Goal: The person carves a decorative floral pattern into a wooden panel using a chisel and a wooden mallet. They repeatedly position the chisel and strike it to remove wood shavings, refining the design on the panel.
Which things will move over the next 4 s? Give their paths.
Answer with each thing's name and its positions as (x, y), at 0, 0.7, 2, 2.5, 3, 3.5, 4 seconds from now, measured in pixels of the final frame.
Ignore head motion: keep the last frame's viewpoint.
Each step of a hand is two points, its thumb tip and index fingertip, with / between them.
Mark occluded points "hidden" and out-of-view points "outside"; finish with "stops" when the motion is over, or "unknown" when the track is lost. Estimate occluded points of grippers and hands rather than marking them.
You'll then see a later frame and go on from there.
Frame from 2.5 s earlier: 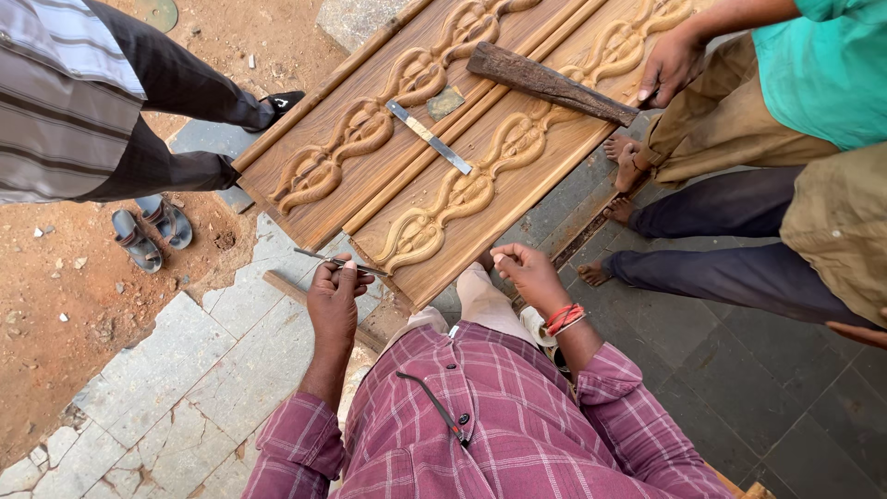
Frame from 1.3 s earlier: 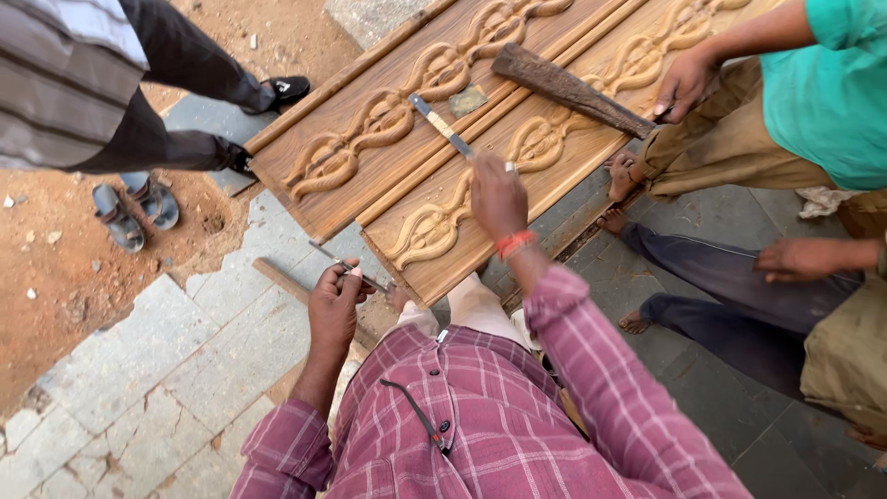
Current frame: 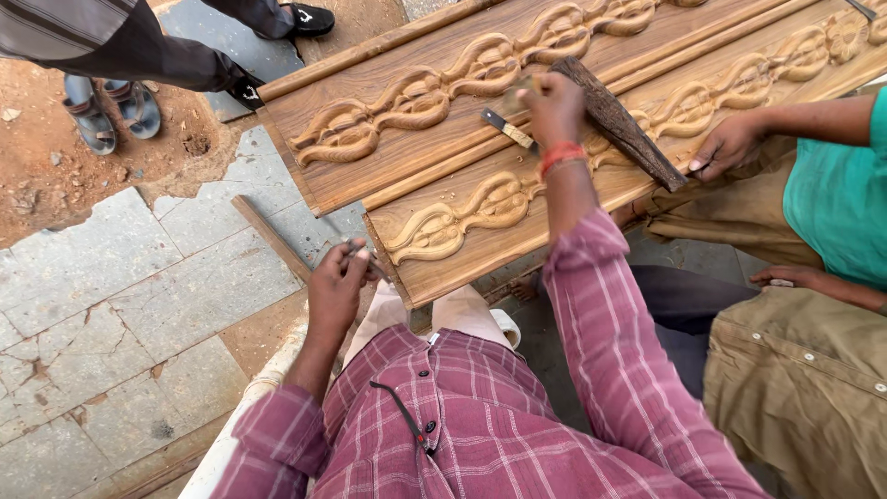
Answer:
thin metal chisel: (369, 261) (430, 189) stops
small piece of sandpaper: (517, 97) (442, 214) hidden hidden hidden hidden hidden
left hand: (364, 252)/(366, 241) (415, 203)/(414, 198) (400, 201)/(401, 195) (399, 203)/(404, 197) (365, 231)/(375, 225) (359, 220)/(370, 216) (358, 215)/(369, 211)
right hand: (517, 92)/(525, 83) (440, 218)/(452, 224) (417, 229)/(425, 239) (452, 248)/(451, 244) (448, 248)/(445, 246) (436, 251)/(434, 244) (424, 256)/(422, 250)

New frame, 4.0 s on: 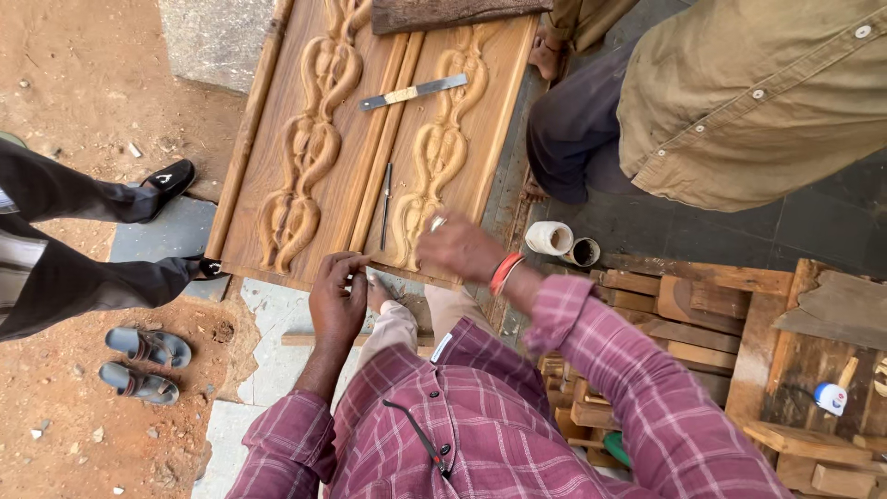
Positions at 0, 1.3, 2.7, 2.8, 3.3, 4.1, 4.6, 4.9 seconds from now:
left hand: (362, 269)/(365, 259) (372, 270)/(372, 263) (372, 270)/(380, 263) (372, 270)/(377, 263) (361, 264)/(368, 259) (361, 264)/(368, 255) (361, 260)/(368, 252) (373, 240)/(370, 230)
right hand: (434, 250)/(429, 247) (427, 229)/(423, 226) (431, 231)/(424, 226) (427, 229)/(420, 226) (422, 258)/(423, 260) (426, 259)/(428, 268) (429, 240)/(430, 246) (427, 272)/(423, 273)

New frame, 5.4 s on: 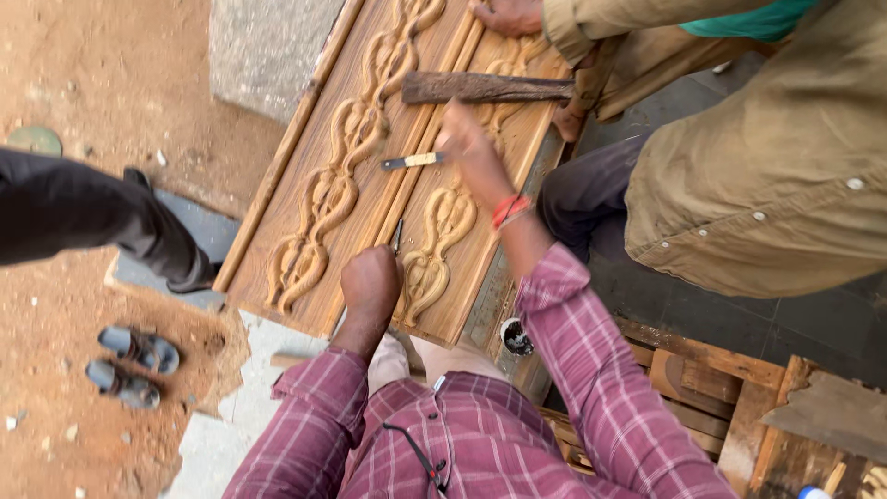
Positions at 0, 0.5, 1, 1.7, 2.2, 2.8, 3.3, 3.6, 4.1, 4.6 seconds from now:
thin metal chisel: (396, 241) (370, 268) (421, 254) (459, 274) (460, 271) (460, 263) (458, 261) (459, 257) (456, 255) (449, 256)
dark wooden mallet: (485, 89) (478, 87) (525, 168) (557, 334) (543, 332) (512, 294) (526, 298) (513, 288) (521, 289) (498, 283)
left hand: (394, 260)/(385, 268) (371, 267)/(372, 275) (416, 268)/(416, 261) (449, 279)/(450, 269) (452, 275)/(447, 265) (440, 266)/(440, 263) (439, 267)/(440, 262) (437, 268)/(439, 260) (435, 267)/(436, 258) (433, 270)/(431, 262)
right hand: (446, 138)/(454, 106) (503, 112)/(506, 72) (529, 224)/(532, 213) (524, 366)/(534, 353) (514, 365)/(525, 350) (495, 335)/(530, 298) (503, 327)/(537, 289) (498, 329)/(531, 289) (504, 321)/(541, 285) (496, 326)/(527, 280)

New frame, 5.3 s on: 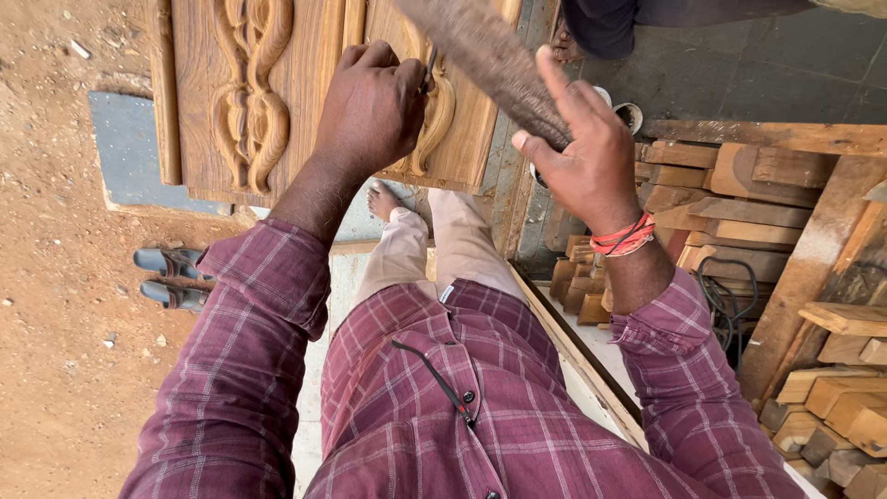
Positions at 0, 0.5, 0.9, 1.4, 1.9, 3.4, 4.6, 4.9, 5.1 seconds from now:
thin metal chisel: (428, 69) (416, 71) (401, 76) (397, 85) (394, 90) (425, 91) (434, 54) (438, 58) (442, 56)
dark wooden mallet: (499, 67) (507, 64) (474, 58) (436, 58) (433, 52) (469, 64) (571, 126) (557, 122) (555, 114)
left hand: (423, 97)/(409, 89) (412, 100)/(405, 92) (404, 103)/(397, 95) (399, 102)/(390, 98) (399, 114)/(393, 108) (425, 110)/(408, 103) (427, 90)/(415, 76) stops
right hand: (519, 141)/(549, 50) (508, 124)/(540, 30) (495, 117)/(519, 23) (496, 120)/(488, 28) (482, 114)/(467, 26) (509, 142)/(522, 47) (555, 193)/(593, 134) (544, 190)/(576, 130) (546, 185)/(565, 143)

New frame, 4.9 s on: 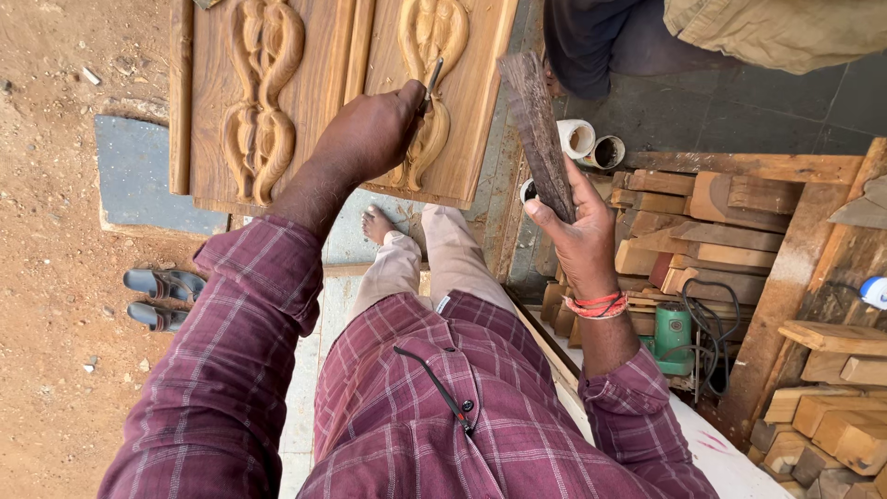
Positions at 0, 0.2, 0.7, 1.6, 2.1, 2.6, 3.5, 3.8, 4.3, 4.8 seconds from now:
thin metal chisel: (431, 85) (435, 83) (446, 91) (438, 93) (422, 99) (412, 102) (401, 119) (398, 120) (412, 104) (391, 93)
dark wooden mallet: (539, 141) (538, 134) (539, 123) (497, 92) (491, 83) (466, 82) (429, 87) (431, 93) (462, 85) (535, 98)
left hand: (417, 118)/(408, 104) (420, 118)/(409, 102) (417, 118)/(416, 102) (416, 125)/(410, 110) (414, 129)/(405, 119) (409, 132)/(397, 126) (402, 137)/(395, 130) (401, 135)/(392, 130) (411, 130)/(401, 123) (390, 94)/(382, 84)
right hand: (528, 203)/(556, 149) (530, 198)/(547, 161) (528, 189)/(556, 135) (504, 165)/(539, 91) (504, 151)/(542, 73) (491, 152)/(519, 65) (477, 154)/(487, 63) (481, 153)/(479, 66) (495, 152)/(514, 64) (529, 166)/(567, 105)

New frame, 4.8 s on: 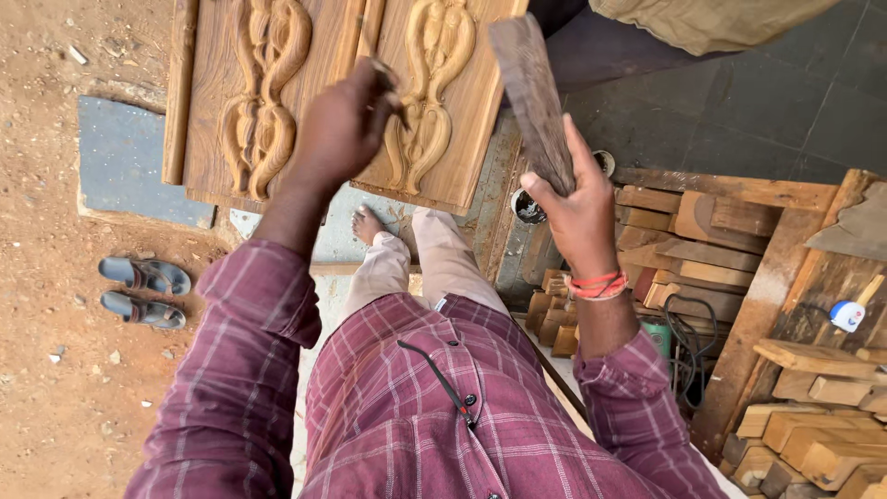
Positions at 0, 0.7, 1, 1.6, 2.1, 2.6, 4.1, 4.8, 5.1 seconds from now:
thin metal chisel: (392, 97) (384, 101) (385, 100) (384, 100) (389, 108) (398, 101) (313, 99) (398, 211) (392, 209)
dark wooden mallet: (535, 111) (520, 131) (492, 108) (415, 39) (396, 39) (419, 26) (514, 77) outside (322, 64)
left hand: (392, 98)/(384, 87) (396, 117)/(382, 102) (395, 118)/(381, 104) (397, 121)/(383, 107) (396, 118)/(380, 105) (404, 122)/(386, 107) (327, 101)/(304, 93) (398, 197)/(398, 203) (397, 190)/(391, 199)
right hand: (526, 177)/(565, 119) (517, 191)/(548, 131) (497, 174)/(525, 107) (442, 93)/outside (427, 80)/(395, 6) (442, 67)/outside (523, 141)/(544, 74) (369, 30)/outside (371, 100)/(313, 44)

